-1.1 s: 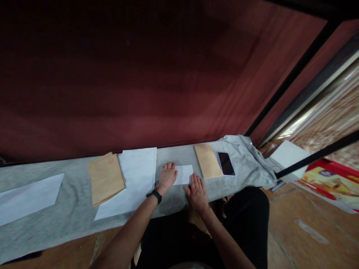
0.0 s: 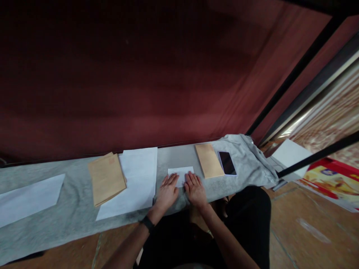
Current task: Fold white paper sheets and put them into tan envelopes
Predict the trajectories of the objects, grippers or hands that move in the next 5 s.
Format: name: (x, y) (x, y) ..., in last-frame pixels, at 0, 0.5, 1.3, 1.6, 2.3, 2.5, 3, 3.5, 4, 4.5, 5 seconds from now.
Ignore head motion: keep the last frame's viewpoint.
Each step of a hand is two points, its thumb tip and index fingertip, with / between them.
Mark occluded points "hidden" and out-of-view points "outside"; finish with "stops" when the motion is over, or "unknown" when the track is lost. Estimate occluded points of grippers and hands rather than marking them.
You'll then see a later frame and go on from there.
folded white paper: (181, 177) (182, 176) (181, 177) (186, 165) (184, 179) (184, 179) (186, 180) (185, 178) (181, 177) stops
left hand: (176, 186)/(181, 177) (179, 180)/(176, 170) (177, 173)/(177, 169) (176, 170)/(180, 169) (178, 190)/(182, 183) (189, 186)/(190, 177) (182, 184)/(179, 172) (177, 186)/(175, 173) (175, 188)/(173, 178) (176, 186)/(176, 185) (173, 185)/(175, 185)
right hand: (186, 184)/(186, 175) (188, 185)/(189, 174) (189, 190)/(191, 179) (202, 183)/(203, 174) (186, 191)/(187, 180) (189, 191)/(188, 181) (194, 178)/(193, 171) (194, 177)/(193, 178) (193, 185)/(192, 181) (183, 181)/(182, 172) (182, 192)/(181, 180)

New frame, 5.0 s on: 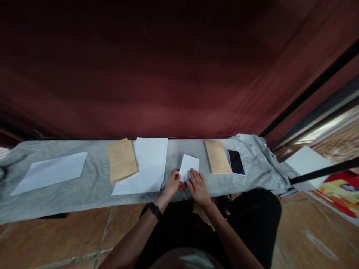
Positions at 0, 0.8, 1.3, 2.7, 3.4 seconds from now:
left hand: (181, 175)/(182, 175) (182, 176)/(182, 174) (178, 174)/(177, 166) (190, 178)/(188, 167) (191, 178)/(191, 168)
right hand: (189, 183)/(189, 172) (204, 173)/(205, 174) (201, 174)/(202, 177) (202, 176)/(202, 172) (193, 177)/(193, 168)

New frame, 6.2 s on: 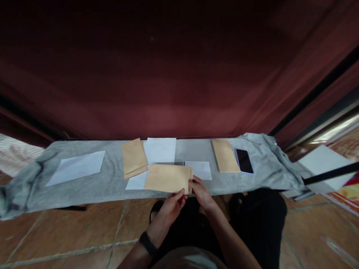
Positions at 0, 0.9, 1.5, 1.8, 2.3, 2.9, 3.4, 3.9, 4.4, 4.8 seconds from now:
folded white paper: (198, 170) (198, 170) (198, 170) (198, 170) (198, 170) (198, 170) (198, 170) (208, 167) (203, 176) (200, 176)
tan envelope: (168, 179) (183, 180) (182, 180) (182, 181) (185, 185) (177, 180) (168, 176) (167, 176) (166, 177) (172, 177)
right hand: (186, 181)/(185, 180) (207, 182)/(206, 179) (198, 182)/(196, 181) (194, 178)/(192, 178) (200, 181)/(197, 183) (196, 174)/(192, 180) (204, 174)/(210, 170) (217, 172)/(217, 173) (214, 178)/(211, 179) (206, 177)/(205, 182)

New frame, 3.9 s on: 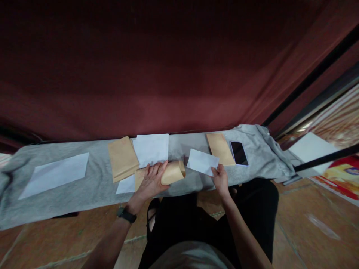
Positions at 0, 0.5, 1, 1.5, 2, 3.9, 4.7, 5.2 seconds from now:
folded white paper: (203, 162) (198, 172) (195, 174) (196, 171) (198, 169) hidden hidden hidden
tan envelope: (160, 176) (160, 177) (166, 177) (173, 177) (175, 175) (186, 155) stops
left hand: (167, 184)/(167, 162) (167, 185)/(167, 163) (174, 186)/(174, 164) (180, 187)/(182, 165) (181, 185)/(183, 163) (186, 166)/(183, 163) (196, 157)/(197, 148) (195, 169)/(198, 159)
right hand: (212, 167)/(213, 168) (210, 174)/(206, 175) (202, 174)/(201, 179) (194, 176)/(193, 181) (196, 173)/(198, 171) (199, 168)/(198, 168) (197, 174)/(193, 169) (200, 171)/(197, 167)

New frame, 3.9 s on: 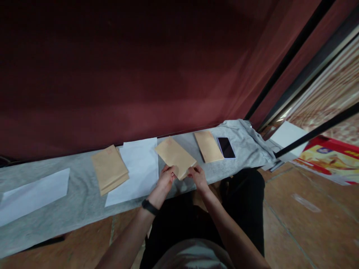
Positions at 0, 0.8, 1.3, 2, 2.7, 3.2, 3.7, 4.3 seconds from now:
left hand: (176, 168)/(173, 165) (186, 157)/(186, 148) (186, 169)/(188, 159) (188, 191)/(190, 174) (187, 192)/(190, 178) (181, 193)/(182, 193) (183, 155)/(184, 148) (185, 163)/(186, 154)
right hand: (189, 167)/(188, 167) (188, 174)/(183, 169) (191, 171)/(187, 167) (176, 153)/(175, 144) (173, 166)/(169, 158) (177, 179)/(171, 176) (179, 185)/(173, 181) (180, 182)/(175, 183)

